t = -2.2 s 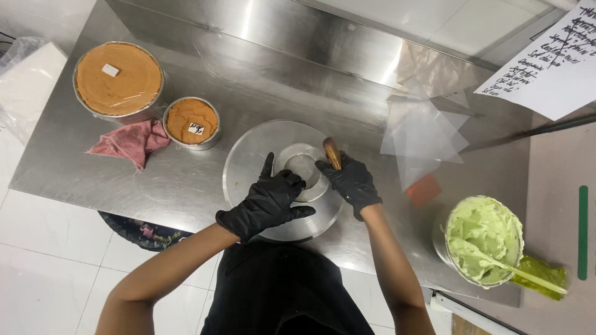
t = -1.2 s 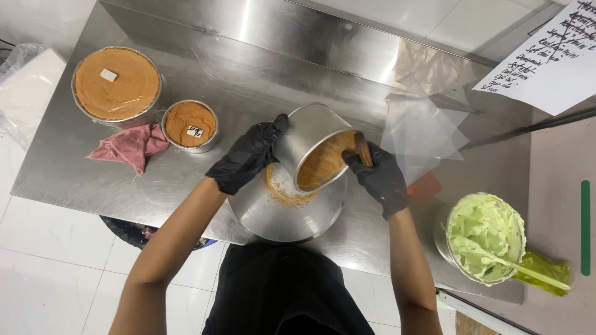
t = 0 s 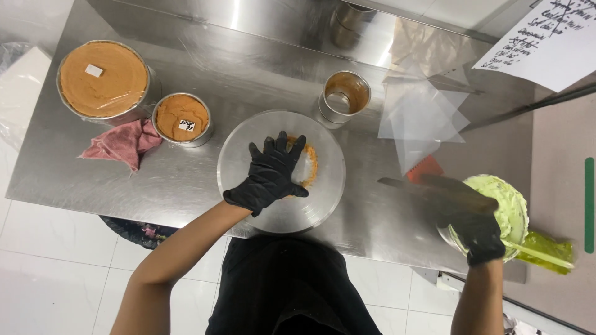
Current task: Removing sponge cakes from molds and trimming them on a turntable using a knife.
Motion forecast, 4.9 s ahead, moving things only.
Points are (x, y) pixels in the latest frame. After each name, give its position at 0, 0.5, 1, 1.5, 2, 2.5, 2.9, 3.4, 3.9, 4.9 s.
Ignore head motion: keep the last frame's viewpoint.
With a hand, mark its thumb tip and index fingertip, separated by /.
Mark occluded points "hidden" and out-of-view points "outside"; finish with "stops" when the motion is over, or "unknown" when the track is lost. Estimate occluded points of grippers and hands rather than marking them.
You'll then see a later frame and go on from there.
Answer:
long serrated knife with wooden handle: (436, 191) (367, 205) (324, 188) (324, 184) (326, 185) (317, 184) (310, 182) (312, 203) (333, 208) (309, 193)
small round sponge cake: (293, 164) (299, 163) (293, 160) (290, 159) (290, 161) (291, 162) (287, 167) (289, 168) (296, 169) (314, 167)
left hand: (305, 197)/(302, 136) (297, 198)/(298, 135) (298, 197)/(290, 133) (300, 195)/(285, 133) (295, 197)/(297, 145) (303, 200)/(293, 154) (280, 154)/(275, 137) (275, 157)/(262, 142) (285, 154)/(269, 129) (295, 160)/(292, 141)
right hand: (440, 208)/(426, 193) (363, 251)/(376, 213) (328, 221)/(327, 196) (327, 217)/(327, 191) (333, 217)/(331, 196) (326, 215)/(325, 191) (316, 212)/(315, 186) (323, 236)/(322, 211) (353, 245)/(344, 222) (316, 222)/(317, 202)

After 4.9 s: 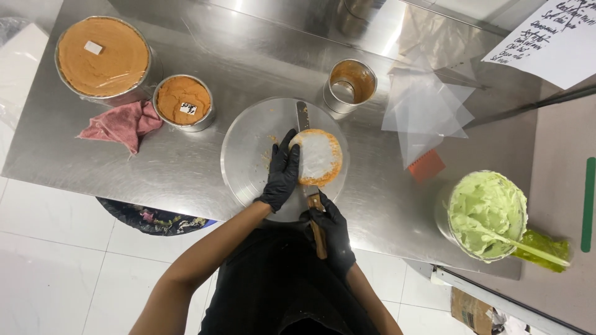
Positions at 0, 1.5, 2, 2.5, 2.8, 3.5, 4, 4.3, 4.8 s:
long serrated knife with wooden handle: (309, 184) (317, 207) (333, 202) (357, 202) (381, 202) (367, 211) (348, 195) (332, 189) (337, 188)
small round sponge cake: (315, 158) (324, 167) (318, 153) (318, 153) (318, 153) (320, 146) (296, 116) (283, 115) (296, 155)
thin cake slice with parchment liner: (315, 156) (327, 165) (339, 147) (352, 78) (346, 84) stops
left hand: (296, 150)/(293, 132) (294, 152)/(268, 127) (321, 150)/(336, 139) (342, 73)/(335, 71) (338, 79)/(340, 56) (333, 191)/(344, 140) (298, 145)/(303, 88) (289, 139)/(281, 79) (283, 150)/(275, 120)
right hand: (315, 213)/(317, 194) (333, 242)/(332, 221) (348, 238)/(343, 217) (367, 241)/(364, 222) (387, 234)/(383, 219) (379, 239)/(375, 226) (362, 224)/(357, 209) (348, 221)/(345, 204) (347, 219)/(340, 206)

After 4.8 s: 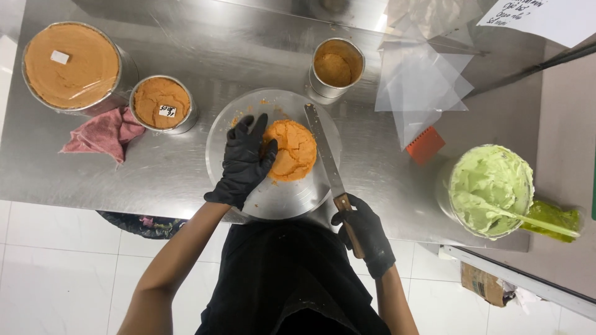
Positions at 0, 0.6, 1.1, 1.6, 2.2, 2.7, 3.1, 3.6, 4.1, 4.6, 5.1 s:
long serrated knife with wooden handle: (334, 180) (323, 162) (318, 159) (310, 163) (307, 177) (300, 176) (292, 177) (287, 177) (288, 182) (293, 186) (286, 180)
small round sponge cake: (289, 150) (288, 145) (290, 140) (288, 138) (283, 141) (284, 139) (282, 139) (281, 138) (295, 151) stops
left hand: (275, 146)/(262, 116) (311, 170)/(302, 118) (314, 168)/(301, 117) (311, 151)/(294, 113) (270, 126)/(255, 100) (258, 125)/(259, 110) (258, 138)/(248, 120) (261, 142)/(248, 122) (269, 141)/(262, 126) (266, 145)/(252, 128) (265, 143)/(244, 127)
right hand: (347, 212)/(339, 198) (336, 195)/(330, 179) (329, 191)/(325, 175) (318, 197)/(316, 178) (317, 210)/(315, 189) (310, 211)/(311, 191) (303, 213)/(304, 192) (298, 213)/(300, 191) (301, 217)/(302, 193) (307, 222)/(308, 199) (303, 214)/(301, 191)

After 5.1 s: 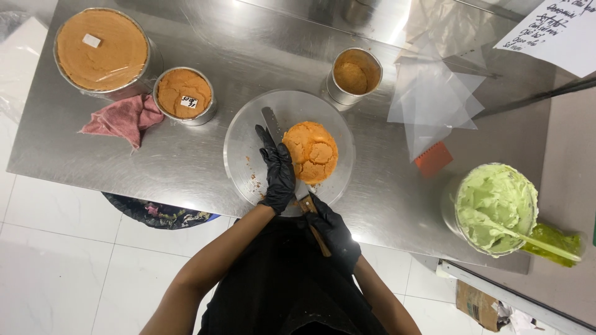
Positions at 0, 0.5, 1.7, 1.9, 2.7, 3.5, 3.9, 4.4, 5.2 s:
long serrated knife with wooden handle: (297, 183) (316, 173) (375, 174) (382, 173) (370, 179) (327, 180) (323, 192) (316, 195) (306, 188)
small round sponge cake: (309, 153) (304, 155) (306, 167) (306, 167) (310, 164) (295, 148) (293, 148) (294, 145) (287, 145)
cracked cake crust trimming: (309, 152) (305, 153) (323, 161) (334, 125) (353, 76) stops
left hand: (281, 144)/(260, 127) (287, 147)/(282, 121) (319, 158)/(329, 150) (333, 122)/(336, 119) (308, 206)/(343, 152) (314, 152)/(320, 116) (312, 146)/(312, 109) (312, 140)/(299, 104) (280, 129)/(269, 112)
right hand: (310, 218)/(311, 195) (342, 207)/(316, 194) (394, 223)/(371, 201) (402, 225)/(378, 199) (374, 211)/(368, 204) (332, 210)/(331, 192) (328, 224)/(332, 206) (325, 231)/(328, 207) (316, 220)/(319, 198)

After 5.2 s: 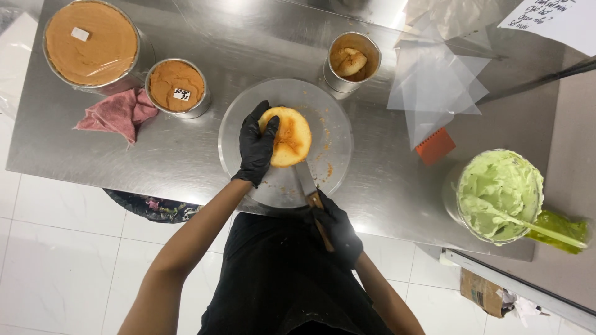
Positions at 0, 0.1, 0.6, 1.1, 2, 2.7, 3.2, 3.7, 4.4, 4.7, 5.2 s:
long serrated knife with wooden handle: (305, 180) (295, 167) (292, 167) (318, 187) (318, 177) (316, 164) (288, 177) (352, 163) (395, 129) (397, 143) (371, 133)
small round sponge cake: (284, 137) (283, 138) (287, 138) (290, 140) (302, 143) (303, 132) (305, 131) (313, 139) (357, 63) (348, 57) (348, 57)
left hand: (276, 120)/(265, 104) (275, 124)/(264, 109) (275, 140)/(253, 124) (278, 135)/(262, 116) (285, 146)/(266, 129) (292, 134)/(274, 112) (244, 126)/(260, 120) (302, 135)/(291, 123) (350, 54)/(356, 51) (324, 43)/(320, 50) (160, 101)/(155, 100)
right hand: (316, 212)/(319, 190) (302, 195)/(301, 175) (301, 197)/(304, 177) (336, 222)/(331, 205) (329, 209)/(330, 186) (330, 205)/(326, 176) (315, 196)/(291, 181) (352, 203)/(362, 174) (371, 184)/(395, 156) (376, 192)/(396, 166) (356, 190)/(374, 160)

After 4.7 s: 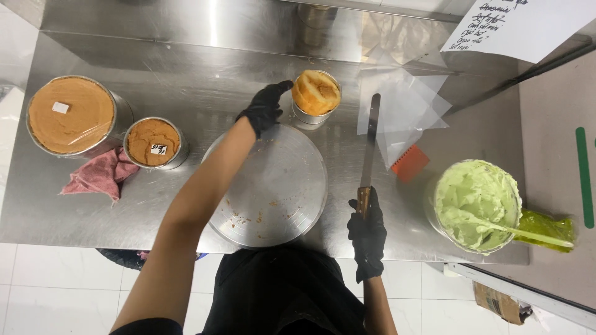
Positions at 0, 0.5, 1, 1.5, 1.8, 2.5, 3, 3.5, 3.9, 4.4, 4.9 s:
long serrated knife with wooden handle: (368, 167) (341, 162) (335, 152) (363, 119) (340, 121) (202, 191) (253, 158) (347, 168) (411, 221) (456, 203) (302, 166)
small metal mold with sponge cake: (154, 143) (156, 142) (188, 123) (274, 185) (271, 194) (276, 181) (263, 184) (263, 184) (263, 184) (270, 182) (272, 178)
clear plastic wrap with label: (158, 148) (160, 147) (187, 144) (258, 204) (258, 212) (253, 205) (229, 241) (185, 133) (255, 77) (248, 90) (248, 90)
left hand: (288, 84)/(287, 88) (142, 154)/(138, 154) (162, 142)/(155, 135) (236, 188)/(239, 174) (236, 194)/(242, 185) (239, 199)/(239, 196) (228, 227)/(226, 203) (178, 119)/(180, 124) (246, 92)/(245, 88) (287, 185)/(282, 143) (295, 195)/(278, 152)
right hand: (355, 217)/(370, 190) (335, 219)/(348, 187) (319, 219)/(325, 194) (310, 203)/(328, 179) (314, 193)/(323, 177) (223, 259)/(216, 240) (261, 246)/(256, 224) (342, 219)/(351, 175) (405, 223)/(394, 213) (496, 194)/(507, 201) (310, 156)/(314, 143)

